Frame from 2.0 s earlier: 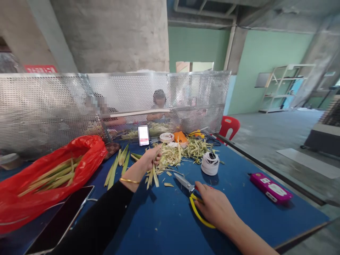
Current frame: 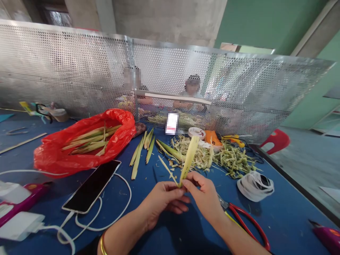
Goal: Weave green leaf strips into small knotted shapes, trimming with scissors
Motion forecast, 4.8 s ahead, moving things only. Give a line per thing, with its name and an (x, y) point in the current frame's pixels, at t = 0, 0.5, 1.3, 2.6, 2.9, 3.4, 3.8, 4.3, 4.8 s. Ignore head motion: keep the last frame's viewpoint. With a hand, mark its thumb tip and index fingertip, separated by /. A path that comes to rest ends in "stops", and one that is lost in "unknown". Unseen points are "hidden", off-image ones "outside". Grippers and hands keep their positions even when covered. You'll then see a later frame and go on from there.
green leaf strips: (182, 178) (182, 182) (174, 186) (178, 179) (177, 177) (178, 179) (181, 181) (175, 183) (169, 177)
left hand: (188, 189)/(188, 192) (190, 187)/(189, 193) (174, 174)/(177, 176) (182, 184)/(184, 183) (179, 181)/(181, 176) (180, 183)/(182, 178) (180, 182)/(186, 183) (178, 182)/(180, 177) (174, 176)/(173, 173)
right hand: (183, 180)/(185, 187) (186, 179)/(189, 185) (182, 198)/(174, 198) (191, 176)/(191, 182) (187, 179)/(188, 182) (187, 177)/(189, 184) (188, 178)/(185, 175) (180, 200)/(171, 194) (188, 187)/(187, 192)

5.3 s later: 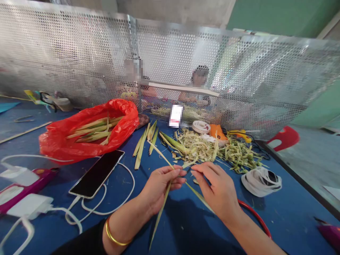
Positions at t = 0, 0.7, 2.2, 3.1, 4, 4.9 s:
green leaf strips: (174, 170) (175, 183) (180, 181) (187, 177) (176, 172) (189, 183)
left hand: (181, 171)/(182, 169) (194, 205)/(199, 208) (181, 173)/(184, 175) (187, 177)/(188, 173) (176, 163)/(174, 162) (195, 187)/(192, 185)
right hand: (195, 173)/(191, 170) (178, 187)/(178, 182) (193, 181)/(189, 183) (188, 169)/(190, 177) (182, 188)/(174, 180) (193, 168)/(197, 179)

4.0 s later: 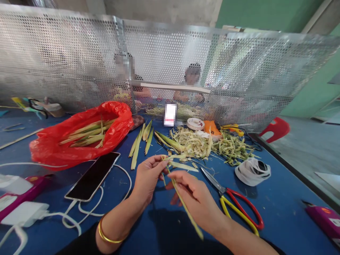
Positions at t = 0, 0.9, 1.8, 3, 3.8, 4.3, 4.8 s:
green leaf strips: (170, 169) (184, 178) (176, 172) (180, 173) (182, 183) (183, 184) (190, 193)
left hand: (170, 161)/(168, 159) (188, 182)/(187, 180) (178, 170)/(180, 170) (184, 173)/(185, 178) (190, 181)/(187, 190) (188, 191)/(188, 200) (191, 200)/(195, 206)
right hand: (175, 184)/(168, 176) (187, 164)/(191, 174) (194, 179)/(187, 174) (189, 172)/(187, 176) (182, 177)/(181, 177) (183, 173)/(184, 179) (175, 162)/(177, 165)

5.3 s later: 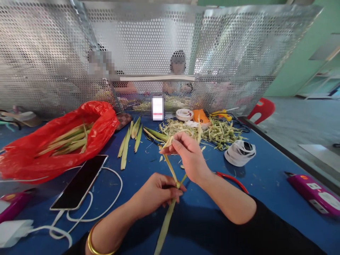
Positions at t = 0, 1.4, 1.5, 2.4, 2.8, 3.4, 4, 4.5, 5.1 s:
green leaf strips: (177, 185) (156, 160) (157, 160) (161, 161) (160, 161) (159, 161) (159, 163) (161, 163) (170, 183)
left hand: (182, 193)/(186, 192) (162, 160)/(166, 160) (163, 162)/(166, 161) (165, 164)/(168, 159) (164, 164)/(167, 159) (163, 163)/(165, 157) (164, 161)/(164, 162) (166, 164)/(165, 162) (182, 186)/(182, 196)
right hand: (173, 140)/(174, 145) (168, 168)/(177, 180) (169, 173)/(178, 184) (168, 176)/(167, 183) (168, 182)/(169, 189) (165, 183)/(167, 190) (171, 172)/(171, 178) (175, 172)/(179, 180) (167, 175)/(169, 177)

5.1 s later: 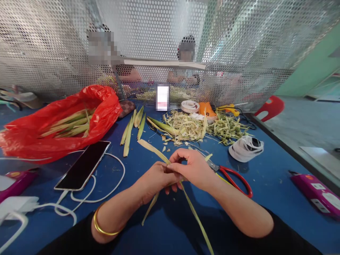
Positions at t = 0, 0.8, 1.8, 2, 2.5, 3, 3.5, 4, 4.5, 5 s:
green leaf strips: (173, 172) (178, 175) (175, 166) (174, 169) (178, 175) (171, 156) (175, 163) (178, 163) (177, 166) (171, 153)
left hand: (186, 176)/(185, 186) (185, 173)/(183, 182) (178, 160)/(181, 169) (187, 175)/(184, 182) (189, 180)/(185, 190) (169, 152)/(175, 157) (177, 159)/(175, 168) (181, 165)/(177, 171) (181, 164)/(180, 171) (172, 154)/(174, 157)
right hand: (171, 165)/(173, 167) (176, 154)/(174, 157) (190, 141)/(191, 154) (173, 162)/(175, 166) (173, 161)/(176, 167) (178, 160)/(183, 162) (177, 153)/(178, 159) (179, 153)/(181, 159) (178, 154)/(180, 160) (190, 148)/(189, 149)

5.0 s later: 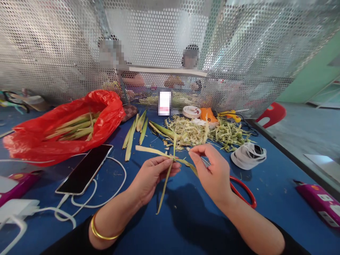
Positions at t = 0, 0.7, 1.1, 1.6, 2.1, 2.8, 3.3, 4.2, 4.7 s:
green leaf strips: (174, 159) (172, 159) (171, 160) (171, 163) (173, 164) (178, 173) (179, 182) (182, 172) (188, 167)
left hand: (175, 160)/(177, 162) (177, 163)/(177, 161) (174, 163)/(175, 159) (176, 164)/(174, 165) (174, 159)/(176, 163) (184, 173)/(182, 177) (186, 188)/(185, 195) (186, 173)/(188, 175) (170, 160)/(172, 149)
right hand: (193, 154)/(191, 155) (174, 174)/(181, 185) (182, 163)/(181, 154) (183, 163)/(182, 171) (181, 165)/(182, 172) (187, 157)/(191, 167) (176, 172)/(178, 177) (181, 157)/(182, 163) (186, 154)/(190, 162)

